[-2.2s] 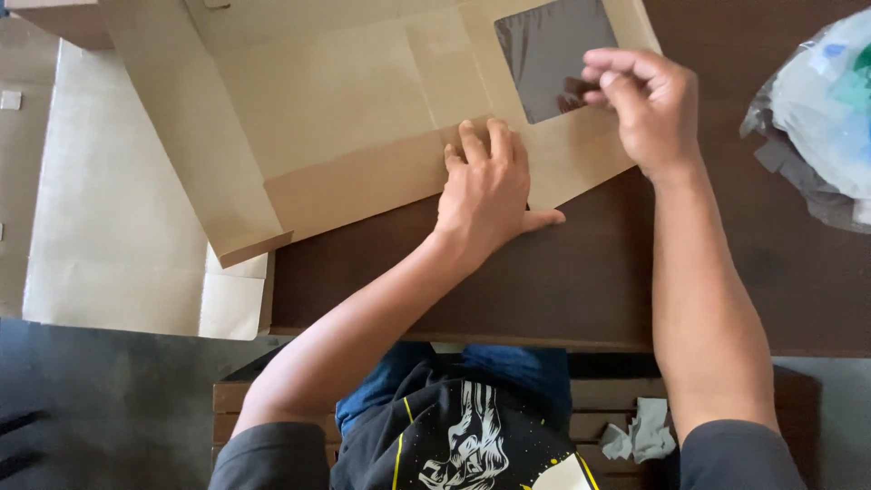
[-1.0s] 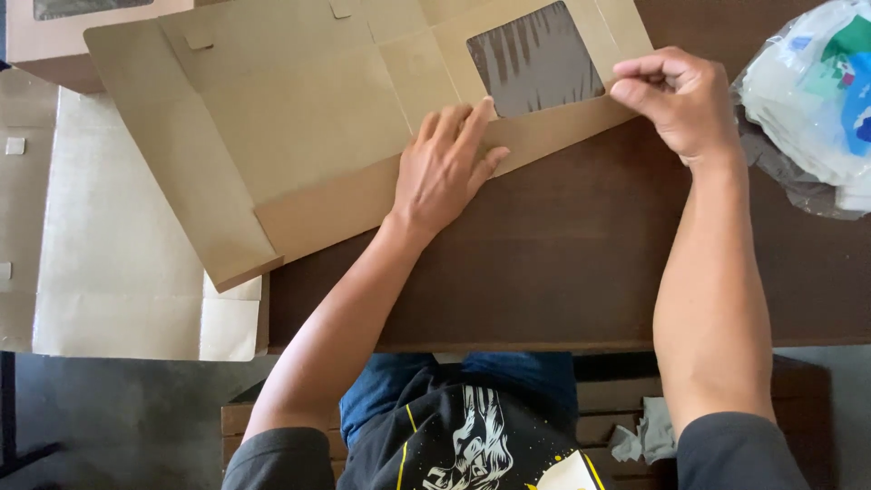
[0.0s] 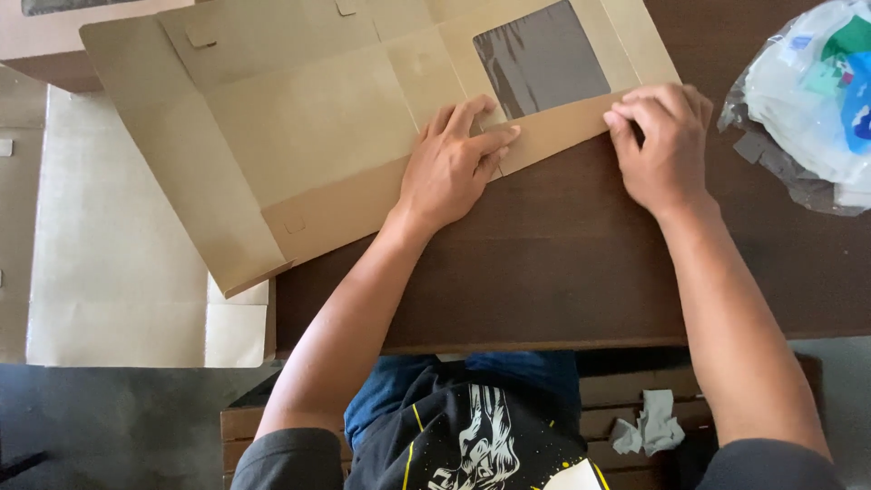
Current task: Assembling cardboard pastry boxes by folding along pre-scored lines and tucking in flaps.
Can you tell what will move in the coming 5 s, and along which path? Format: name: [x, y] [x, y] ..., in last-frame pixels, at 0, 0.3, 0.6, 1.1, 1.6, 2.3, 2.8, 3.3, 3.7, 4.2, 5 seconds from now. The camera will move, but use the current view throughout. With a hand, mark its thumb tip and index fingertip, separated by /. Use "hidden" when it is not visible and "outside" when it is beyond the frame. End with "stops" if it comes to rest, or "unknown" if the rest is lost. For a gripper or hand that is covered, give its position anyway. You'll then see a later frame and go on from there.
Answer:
brown cardboard pastry box blank with clear window: [384, 108] [385, 107] [385, 106] [387, 105] [388, 106] [385, 107] [386, 108] [379, 120] [367, 142] [370, 147] [373, 153]
left hand: [503, 147]/[515, 137] [496, 149]/[510, 144] [495, 150]/[507, 145] [495, 156]/[507, 145] [494, 149]/[511, 138] [498, 158]/[507, 146] [498, 156]/[511, 144] [499, 171]/[497, 155] [559, 190]/[575, 158] [615, 180]/[607, 153] [602, 173]/[608, 155]
right hand: [611, 111]/[619, 115] [589, 156]/[589, 138] [505, 202]/[506, 181] [573, 162]/[565, 148] [656, 129]/[647, 114] [521, 200]/[512, 178] [652, 140]/[650, 112] [662, 121]/[653, 108] [646, 149]/[637, 108] [681, 154]/[648, 117] [627, 136]/[652, 130]

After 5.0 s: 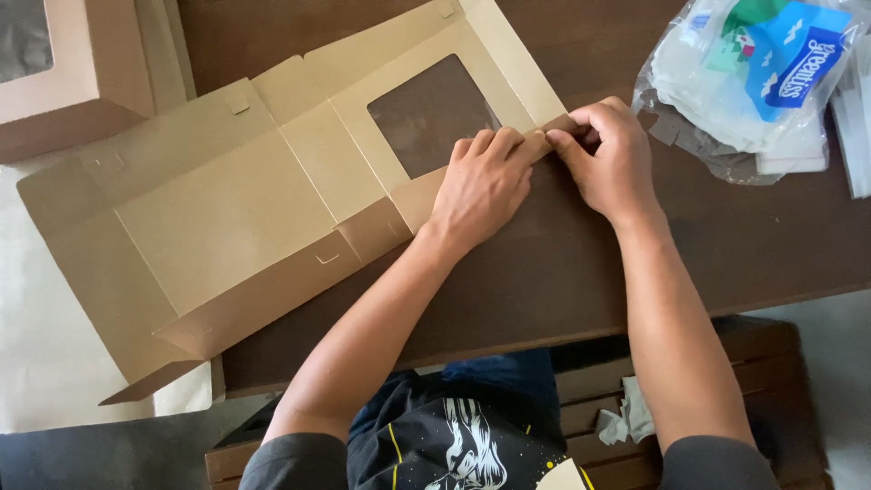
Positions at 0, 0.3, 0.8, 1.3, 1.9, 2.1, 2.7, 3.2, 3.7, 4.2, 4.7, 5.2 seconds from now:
left hand: [525, 172]/[529, 154] [527, 171]/[536, 149] [524, 170]/[546, 122] [533, 165]/[540, 127] [528, 159]/[539, 145] [531, 157]/[539, 145] [527, 159]/[540, 145] [524, 161]/[546, 130] stops
right hand: [546, 134]/[569, 125] [547, 133]/[575, 107] [557, 133]/[568, 120] [550, 138]/[558, 103] [549, 137]/[561, 118] [550, 128]/[567, 118] [552, 121]/[563, 121] [559, 143]/[561, 111] [565, 139]/[567, 107] [579, 128]/[571, 105] stops

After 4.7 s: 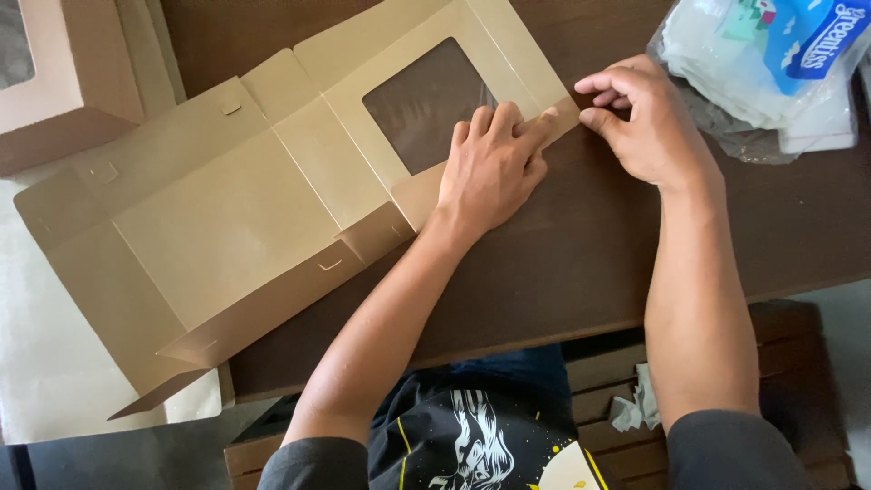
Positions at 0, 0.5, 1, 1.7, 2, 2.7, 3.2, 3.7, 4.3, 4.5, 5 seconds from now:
left hand: [527, 150]/[552, 115] [530, 150]/[550, 114] [533, 150]/[551, 115] [529, 150]/[550, 117] [531, 150]/[552, 115] [534, 149]/[553, 115] [533, 149]/[553, 114] [535, 150]/[553, 112] [538, 148]/[554, 112] [536, 149]/[550, 111] [531, 152]/[546, 88]
right hand: [585, 113]/[579, 89] [587, 108]/[582, 87] [589, 115]/[582, 88] [591, 113]/[583, 87] [592, 111]/[582, 86] [593, 112]/[580, 86] [594, 110]/[581, 87] [561, 126]/[577, 80] [593, 109]/[576, 78] [591, 95]/[579, 83] [547, 126]/[564, 98]

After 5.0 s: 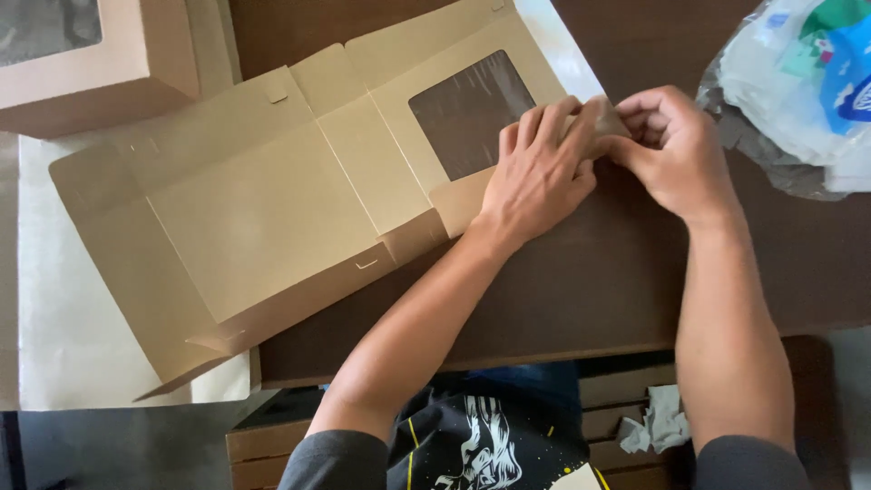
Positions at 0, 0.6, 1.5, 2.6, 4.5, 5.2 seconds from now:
brown cardboard pastry box blank with clear window: [339, 182] [361, 174] [408, 186] [440, 217] [491, 161] [481, 162]
left hand: [574, 166]/[599, 105] [585, 161]/[614, 102] [286, 160]/[227, 103] [300, 260]/[308, 276] [357, 329]/[334, 283] [338, 285]/[327, 282]
right hand: [595, 143]/[615, 116] [643, 93]/[649, 94] [706, 72]/[704, 56] [567, 442]/[556, 398] unknown

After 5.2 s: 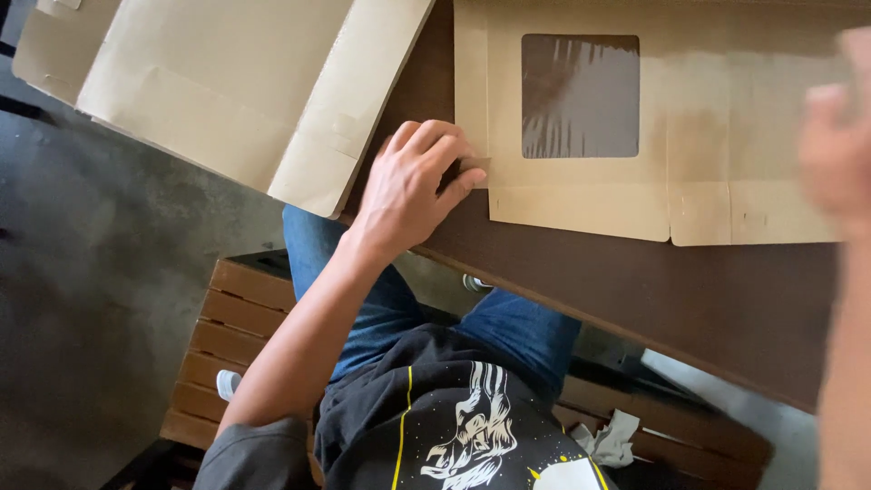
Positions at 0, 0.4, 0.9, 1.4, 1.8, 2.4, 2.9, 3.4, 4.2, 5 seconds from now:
brown cardboard pastry box blank with clear window: [728, 120] [718, 116] [710, 113] [718, 112] [730, 112] [736, 110] [736, 109] [742, 110] [758, 103] [766, 85]
left hand: [481, 170]/[466, 163] [471, 170]/[470, 169] [467, 163]/[472, 167] [463, 163]/[471, 160] [460, 165]/[464, 160] [461, 164]/[471, 161] [460, 165]/[467, 161] [460, 163]/[472, 162] [517, 208]/[501, 159] [521, 136]/[505, 125]
right hand: [835, 85]/[848, 37] [505, 187]/[495, 180] [501, 204]/[485, 192] [484, 212]/[466, 192] [483, 216]/[474, 197] [482, 220]/[481, 189] [469, 228]/[472, 199] [486, 243]/[489, 198] [592, 224]/[598, 134] [649, 144]/[659, 135]

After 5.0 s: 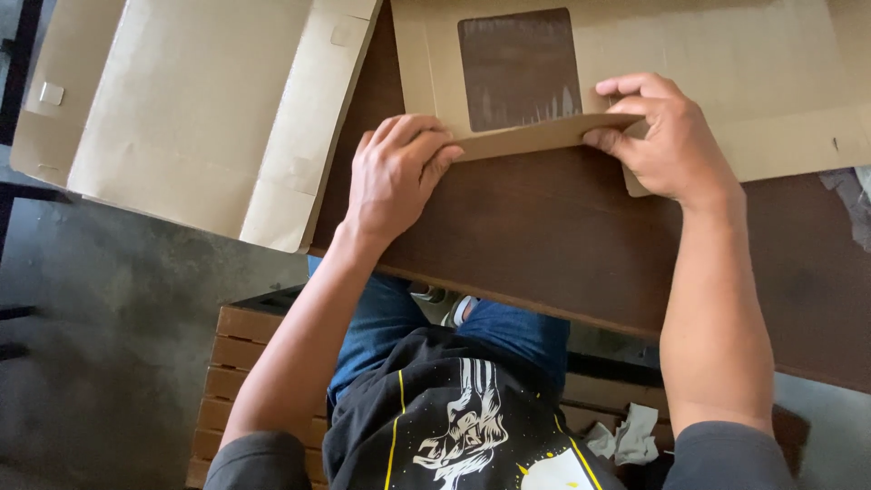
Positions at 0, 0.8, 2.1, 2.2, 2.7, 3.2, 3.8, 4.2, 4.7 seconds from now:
brown cardboard pastry box blank with clear window: [675, 65] [684, 39] [668, 38] [672, 38] [678, 40] [680, 39] [678, 34] [675, 34] [683, 36]
left hand: [459, 150]/[447, 142] [451, 117]/[488, 107] [469, 103]/[476, 95] [468, 101]/[477, 96] [471, 100]/[477, 95] [464, 97]/[477, 95] [462, 98]/[476, 93] [469, 103]/[474, 98] [468, 101]/[477, 99]
right hand: [587, 136]/[598, 127] [577, 102]/[632, 29] [453, 190]/[456, 143] [457, 183]/[465, 140] [560, 144]/[563, 128] [614, 135]/[612, 122] [534, 141]/[545, 135] [460, 168]/[469, 156] [479, 161]/[482, 149]

